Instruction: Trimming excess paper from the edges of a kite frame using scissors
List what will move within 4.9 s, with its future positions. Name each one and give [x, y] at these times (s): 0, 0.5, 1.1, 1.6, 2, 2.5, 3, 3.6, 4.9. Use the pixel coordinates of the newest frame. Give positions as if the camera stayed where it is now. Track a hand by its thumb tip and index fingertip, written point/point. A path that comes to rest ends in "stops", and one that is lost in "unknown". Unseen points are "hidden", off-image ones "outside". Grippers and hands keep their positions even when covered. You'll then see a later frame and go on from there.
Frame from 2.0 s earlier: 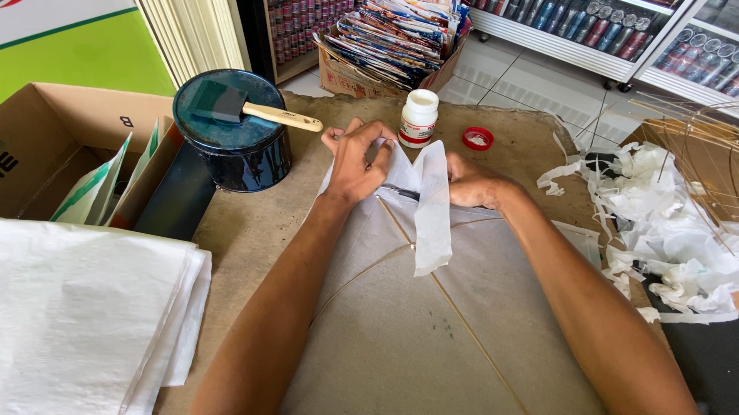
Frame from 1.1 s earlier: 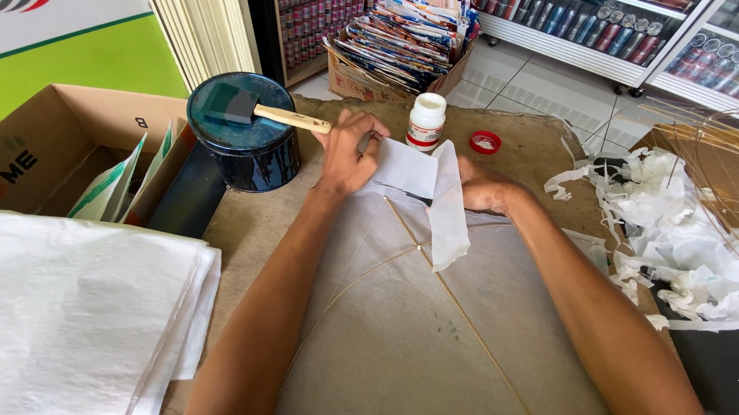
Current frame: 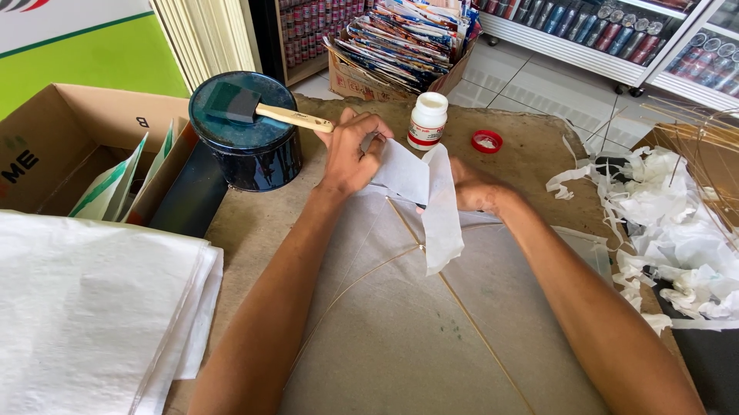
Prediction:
black-handled scissors: [418, 205] [401, 196] [382, 189] [375, 185] [397, 190] [387, 189] [381, 187] [376, 185] [373, 177]
long white paper strip: [439, 196] [426, 201] [419, 204] [415, 208] [413, 208] [408, 204] [409, 212] [398, 210] [382, 206]
left hand: [379, 141]/[391, 141] [380, 141]/[391, 139] [377, 143]/[388, 140] [378, 144]/[389, 140] [381, 145]/[391, 144] [393, 161]/[407, 155] [399, 153]/[409, 153] stops
right hand: [420, 202]/[415, 181] [418, 200]/[414, 185] [412, 201]/[408, 188] [404, 200]/[411, 179] [406, 197]/[402, 191] [406, 202]/[404, 193] [409, 203]/[403, 189] [433, 238]/[427, 223] [423, 254]/[418, 235]

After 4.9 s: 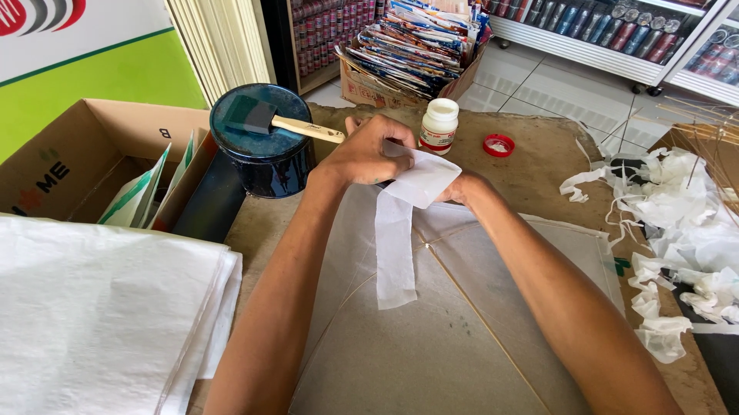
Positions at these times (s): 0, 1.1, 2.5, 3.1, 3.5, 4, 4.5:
black-handled scissors: [386, 184] hidden [679, 168] [727, 165] [737, 162] stops
long white paper strip: [396, 213] hidden [616, 209] [632, 157] [620, 164] [562, 188] hidden
left hand: [414, 164]/[418, 163] [415, 143]/[417, 143] [606, 149]/[635, 136] [615, 127]/[629, 114] [631, 175]/[612, 127] [638, 179]/[620, 166] [681, 186]/[657, 173]
right hand: [437, 260]/[431, 241] [392, 210]/[393, 190] [647, 200]/[657, 171] [689, 191]/[698, 168] [699, 186]/[710, 164] [703, 191]/[715, 158] [709, 189]/[718, 156]

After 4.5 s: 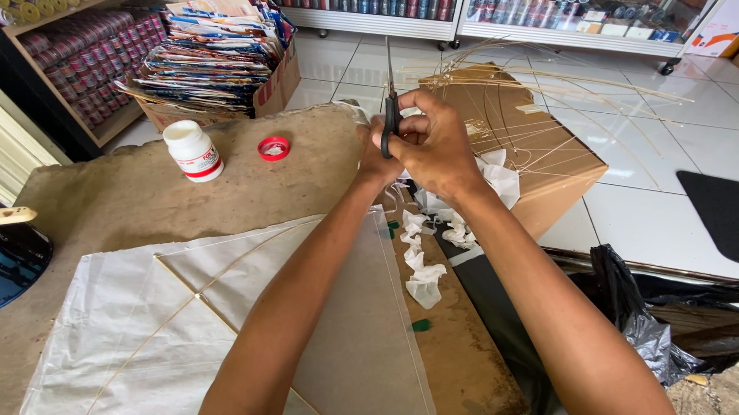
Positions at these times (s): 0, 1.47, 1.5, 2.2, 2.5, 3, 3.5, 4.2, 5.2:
black-handled scissors: [391, 107] [394, 111] [394, 111] [393, 110] [395, 107] [403, 97] [404, 102] [401, 103] [337, 163]
crumpled white paper scrap: [421, 274] [421, 274] [421, 274] [421, 274] [421, 274] [421, 274] [434, 212] [443, 215] hidden
left hand: [407, 136]/[393, 129] [414, 166]/[413, 170] [415, 165]/[415, 169] [412, 167]/[415, 169] [398, 165]/[402, 166] [413, 306]/[422, 243] [421, 221]/[415, 224] [422, 210]/[421, 215] [281, 240]/[292, 235]
right hand: [388, 141]/[382, 109] [380, 139]/[387, 114] [381, 139]/[387, 114] [382, 140]/[387, 114] [389, 138]/[388, 111] [383, 126]/[398, 105] [395, 131]/[397, 105] [395, 134]/[395, 109] [338, 190]/[339, 158]

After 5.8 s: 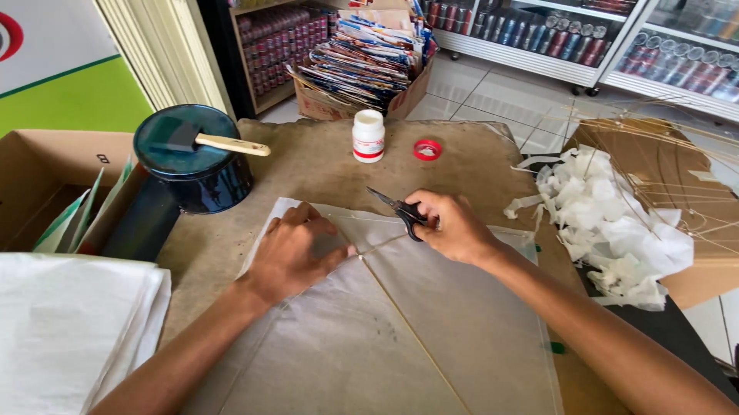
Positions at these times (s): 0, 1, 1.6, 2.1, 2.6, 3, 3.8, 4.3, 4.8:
black-handled scissors: [403, 211] [428, 200] [457, 186] [470, 200] [472, 185] [486, 171] [458, 196] [457, 198] [471, 188]
white paper kite with bamboo frame: [396, 309] [374, 315] [365, 313] [377, 312] [372, 306] [360, 291] [352, 290] stops
left hand: [346, 252]/[333, 236] [374, 251]/[380, 258] [418, 274]/[415, 284] [434, 264]/[438, 263] [445, 191]/[447, 181] [414, 174]/[417, 178] [408, 171]/[405, 171] [387, 175]/[398, 166] [397, 174]/[401, 172]
right hand: [415, 228]/[406, 204] [435, 223]/[428, 196] [462, 208]/[457, 180] [480, 219]/[474, 193] [480, 203]/[475, 179] [481, 196]/[487, 166] [458, 219]/[460, 190] [458, 221]/[458, 195] [472, 214]/[471, 186]

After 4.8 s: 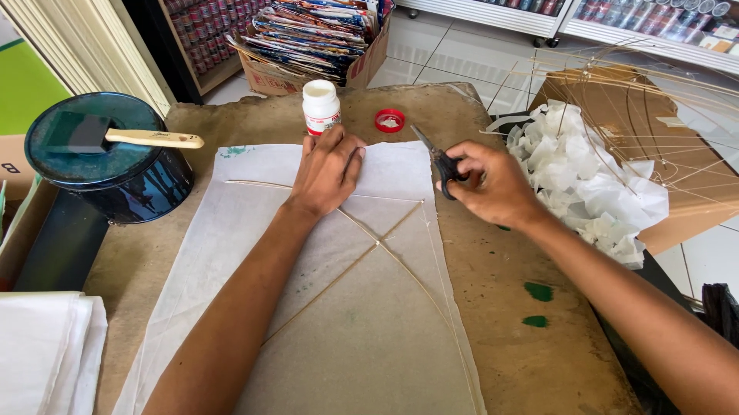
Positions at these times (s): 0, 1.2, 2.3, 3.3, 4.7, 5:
black-handled scissors: [441, 163] [469, 207] [460, 199] [461, 198] [446, 196] [440, 196]
right hand: [445, 191]/[441, 160] [478, 233]/[467, 195] [467, 225]/[456, 192] [473, 215]/[460, 192] [455, 217]/[444, 193] [449, 220]/[439, 192]

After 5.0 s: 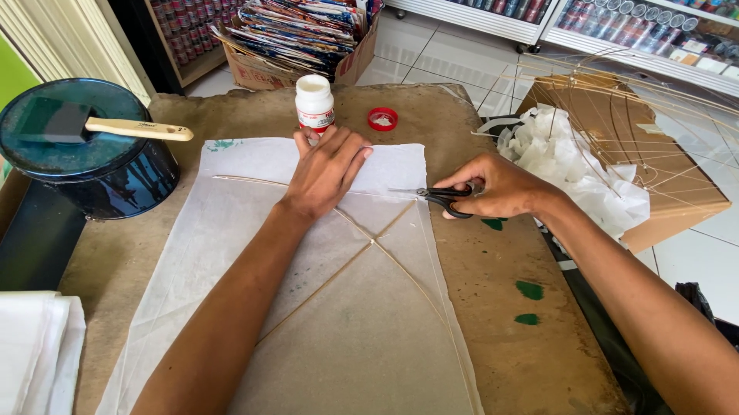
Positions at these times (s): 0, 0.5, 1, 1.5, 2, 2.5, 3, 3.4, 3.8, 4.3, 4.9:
black-handled scissors: [435, 195] [434, 194] [432, 196] [426, 195] [423, 197] [415, 195] [414, 196] [410, 195] [408, 195] [404, 196] [399, 195]
right hand: [444, 219]/[434, 191] [445, 218]/[430, 190] [443, 217]/[427, 190] [438, 214]/[421, 189] [432, 213]/[421, 202] [426, 214]/[432, 213] [423, 212]/[431, 211] [423, 210]/[431, 211] [418, 211]/[428, 209] [412, 212]/[419, 211] [409, 209]/[410, 210]

